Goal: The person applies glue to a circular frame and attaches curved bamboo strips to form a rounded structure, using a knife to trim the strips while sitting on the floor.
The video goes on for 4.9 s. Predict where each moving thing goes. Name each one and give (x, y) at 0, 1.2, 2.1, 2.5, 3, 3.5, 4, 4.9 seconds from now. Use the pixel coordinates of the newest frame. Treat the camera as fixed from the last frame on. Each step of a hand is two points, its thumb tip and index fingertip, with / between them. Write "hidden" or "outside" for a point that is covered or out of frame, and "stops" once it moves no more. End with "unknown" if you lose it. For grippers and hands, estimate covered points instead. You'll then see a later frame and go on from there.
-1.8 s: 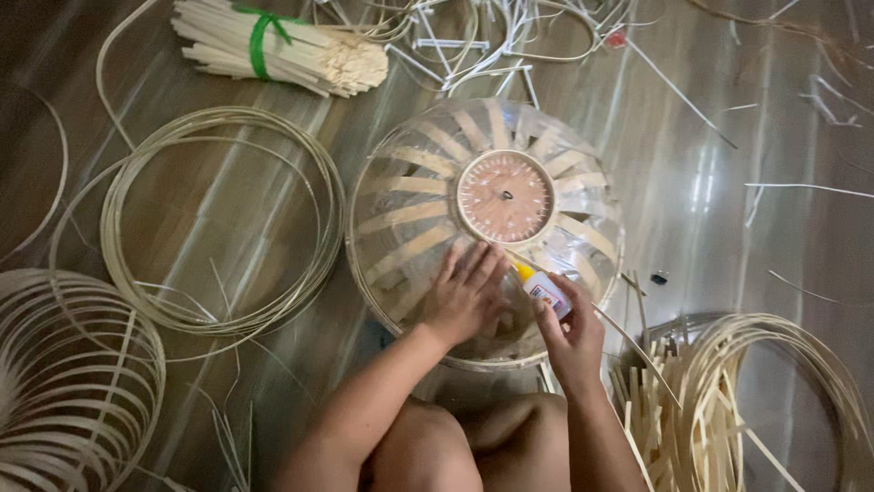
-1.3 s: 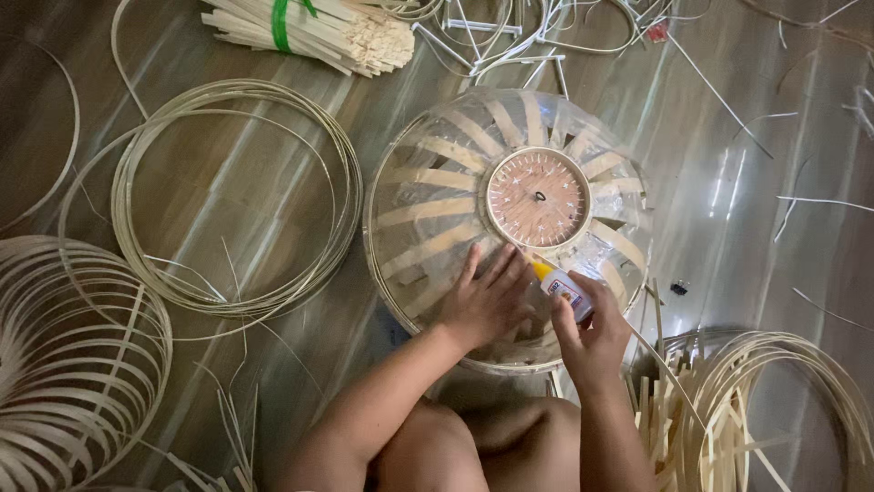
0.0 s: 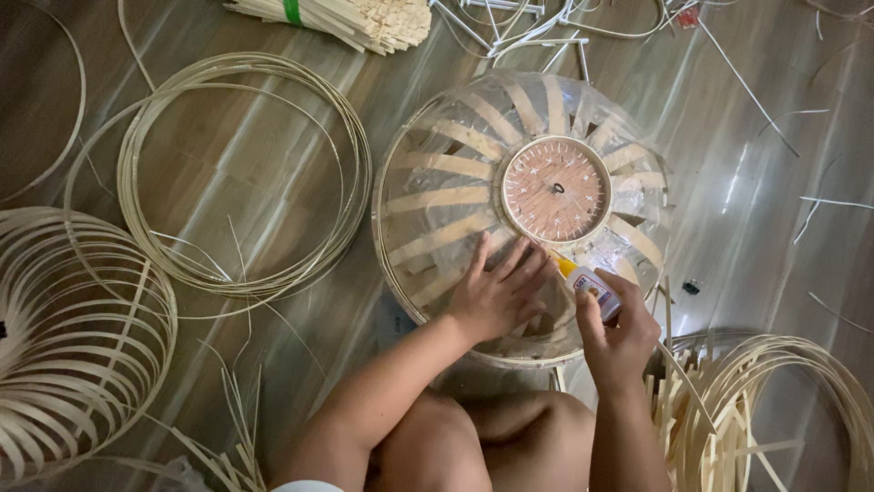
glue bottle with yellow cap: (587, 286) (581, 166) (604, 161) stops
black binder clip: (691, 287) (691, 287) (691, 287) (691, 287) (658, 272) (600, 246) (533, 218) (531, 230)
thin bamboo strip: (669, 358) hidden (656, 337) (655, 326) (643, 341) (606, 319) (590, 296) (587, 305)
thin bamboo strip: hidden (658, 335) (660, 304) (671, 303) (681, 324) (623, 335) hidden hidden
left hand: (543, 312)/(552, 262) (526, 308)/(536, 262) (549, 304)/(551, 262) (557, 293)/(560, 253) (557, 306)/(564, 262) (550, 293)/(559, 249) (551, 293)/(561, 244) (551, 300)/(557, 252)
right hand: (583, 290)/(602, 274) (560, 184)/(598, 160) (677, 301)/(689, 284) (664, 324)/(668, 322) (724, 319)/(722, 321) (606, 254)/(606, 240) (542, 215)/(541, 215) (540, 221)/(547, 216)

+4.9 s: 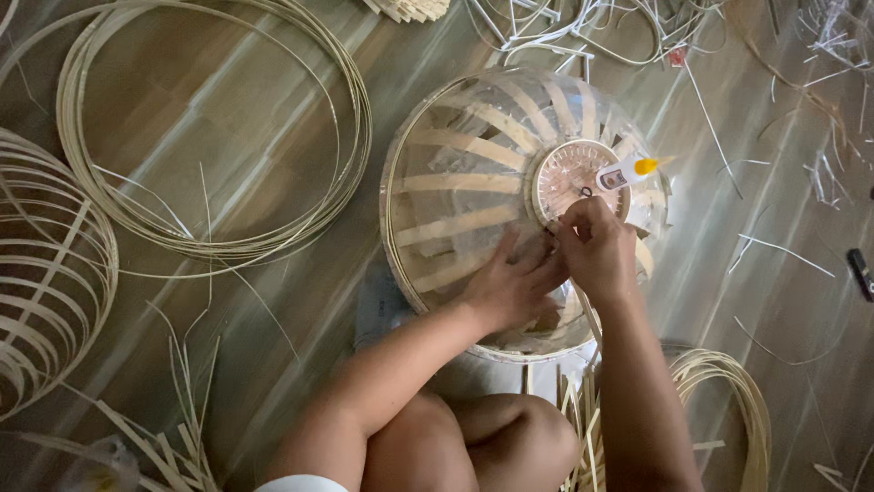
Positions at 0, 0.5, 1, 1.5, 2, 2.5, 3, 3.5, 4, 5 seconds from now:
black binder clip: (553, 234) (625, 254) stops
plastic-covered bamboo dome frame: (526, 212) (526, 212) (526, 212) (526, 212) (526, 212) (526, 212) (526, 212) (526, 212) (534, 227) (564, 229)
thin bamboo strip: (590, 317) (594, 320) (667, 364) (667, 364) (667, 364) (667, 364) (667, 364) (667, 364) (556, 337) (571, 343)
left hand: (556, 306)/(572, 260) (555, 305)/(576, 259) (553, 309)/(583, 280) (564, 346)/(577, 305) (529, 289)/(556, 248) (654, 147)/(669, 81) (542, 128)/(542, 88) (491, 255)/(512, 215) (416, 289)/(413, 280) (448, 316)/(438, 306)
right hand: (564, 226)/(572, 223) (586, 249)/(611, 213) outside outside outside outside outside (647, 484)/(653, 455) (542, 451)/(538, 419) (500, 349)/(501, 332)

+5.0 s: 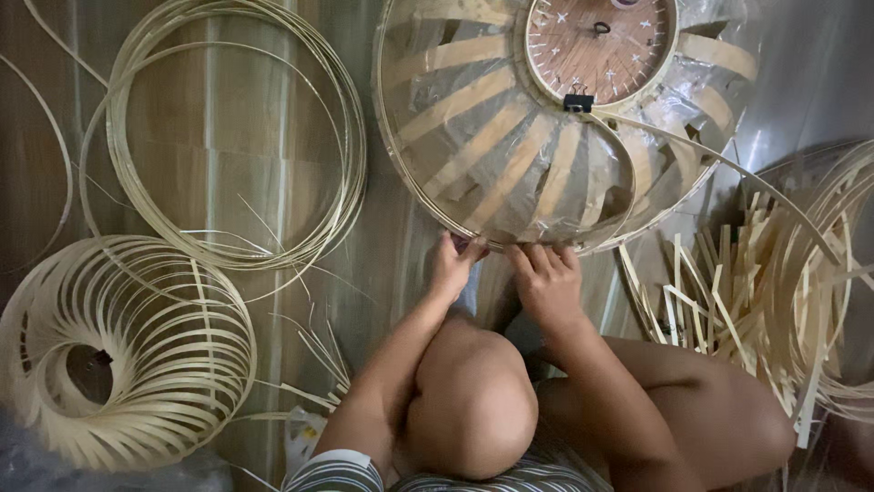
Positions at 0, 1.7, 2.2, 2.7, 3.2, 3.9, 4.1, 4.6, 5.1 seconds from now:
thin bamboo strip: (621, 219) (600, 221) (581, 228) (586, 221) (585, 222) (577, 225) (578, 225) (602, 218) (601, 223)
thin bamboo strip: (724, 160) (724, 160) (716, 149) (616, 190) (622, 204) (613, 204) (626, 206) (636, 194) (635, 198)
left hand: (480, 239)/(471, 231) (480, 230)/(470, 221) (483, 232)/(467, 217) (492, 257)/(485, 242) (492, 262)/(510, 243) (486, 263)/(515, 250) (484, 265)/(513, 251) (479, 265)/(502, 247) (481, 262)/(502, 248)
right hand: (520, 262)/(513, 246) (513, 261)/(505, 243) (748, 228)/(796, 208) (564, 268)/(562, 261) (565, 247)/(563, 244) (561, 248)/(560, 245) (561, 270)/(572, 264) (558, 253)/(561, 255) (548, 256)/(555, 254)

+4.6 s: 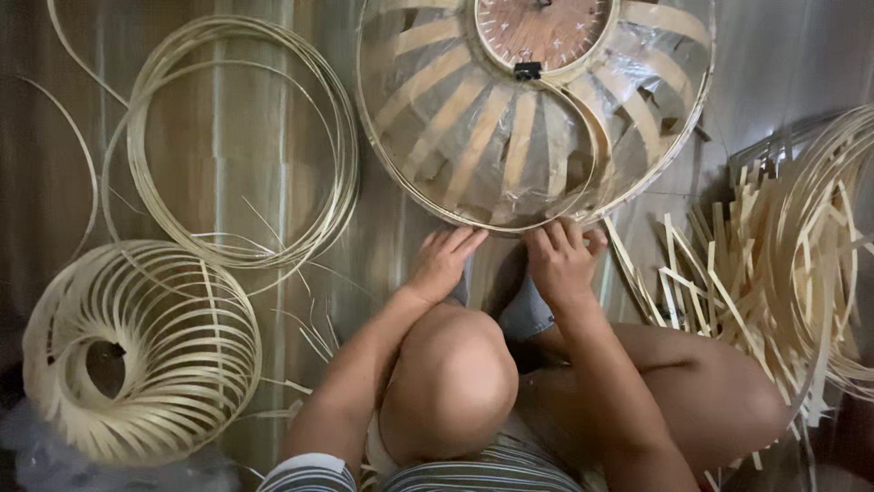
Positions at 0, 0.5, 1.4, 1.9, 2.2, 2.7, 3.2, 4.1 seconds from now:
thin bamboo strip: (604, 167) (599, 171) (594, 171) (594, 168) (594, 165) (599, 168) (594, 170) (612, 212)
right hand: (532, 229)/(534, 231) (522, 234)/(528, 230) (521, 235)/(524, 234) (521, 230)/(520, 228) (525, 233)/(521, 229) (505, 242)/(496, 227) (531, 235)/(539, 227) (525, 247)/(525, 230)

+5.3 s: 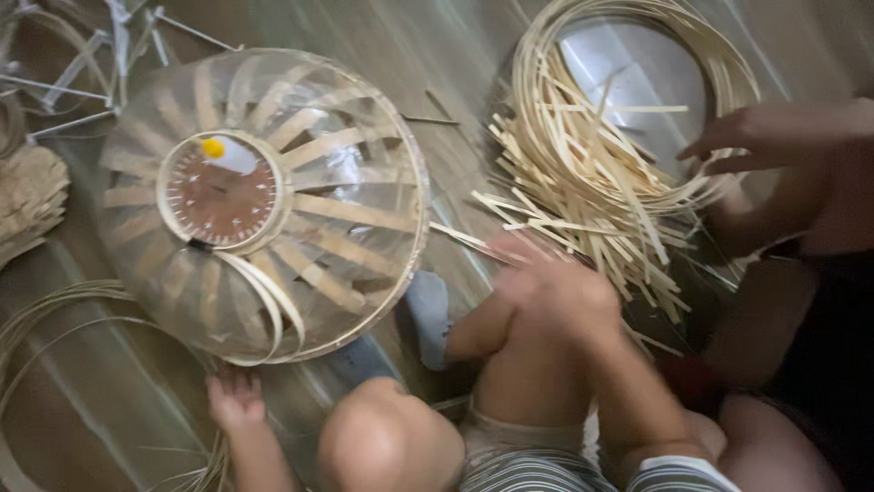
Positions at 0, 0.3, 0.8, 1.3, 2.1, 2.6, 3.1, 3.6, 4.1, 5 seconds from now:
plastic-covered bamboo dome frame: (266, 205) (256, 203) (265, 207) (272, 188) (269, 214) stops
thin bamboo strip: hidden hidden hidden hidden (338, 312) (353, 291) (413, 296) (404, 284) (345, 297) (311, 258)
left hand: (206, 374)/(217, 361) (253, 376)/(253, 365) (290, 361)/(302, 347) (226, 337)/(232, 326) (279, 311)/(280, 285) (304, 294)/(299, 280) (295, 307)/(290, 297) (312, 298)/(308, 285) (295, 296)/(286, 282) (302, 283)/(252, 259)
right hand: (508, 281)/(502, 243) (547, 210)/(553, 201) (533, 211)/(528, 206) (537, 179)/(532, 159) (340, 297)/(338, 292) (396, 281)/(392, 279) (534, 234)/(536, 219) (489, 184)/(481, 181) (378, 287)/(375, 282) (342, 263)/(318, 245)

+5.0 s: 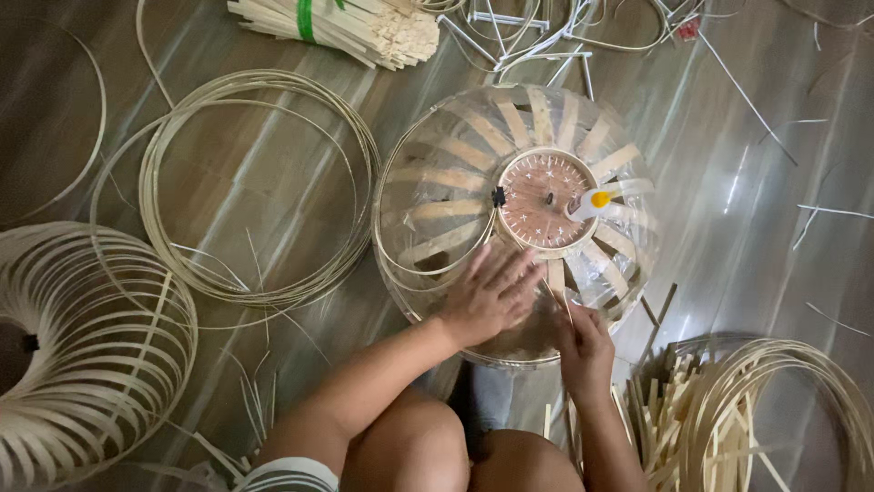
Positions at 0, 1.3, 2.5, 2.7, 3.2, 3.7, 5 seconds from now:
thin bamboo strip: (557, 298) (556, 277) (551, 289) (549, 288) (532, 282) (538, 295) (544, 301)
thin bamboo strip: hidden (646, 308) (630, 321) (638, 328) (626, 316) hidden hidden
left hand: (532, 302)/(542, 261) (530, 300)/(534, 251) (530, 308)/(540, 259) (530, 301)/(541, 257) (501, 280)/(511, 246) (498, 271)/(510, 240) (518, 308)/(525, 263)
right hand: (559, 320)/(563, 294) (577, 286)/(565, 246) (553, 285)/(554, 253) (559, 286)/(557, 250) (557, 291)/(544, 259) (553, 312)/(573, 274) (561, 338)/(562, 314)

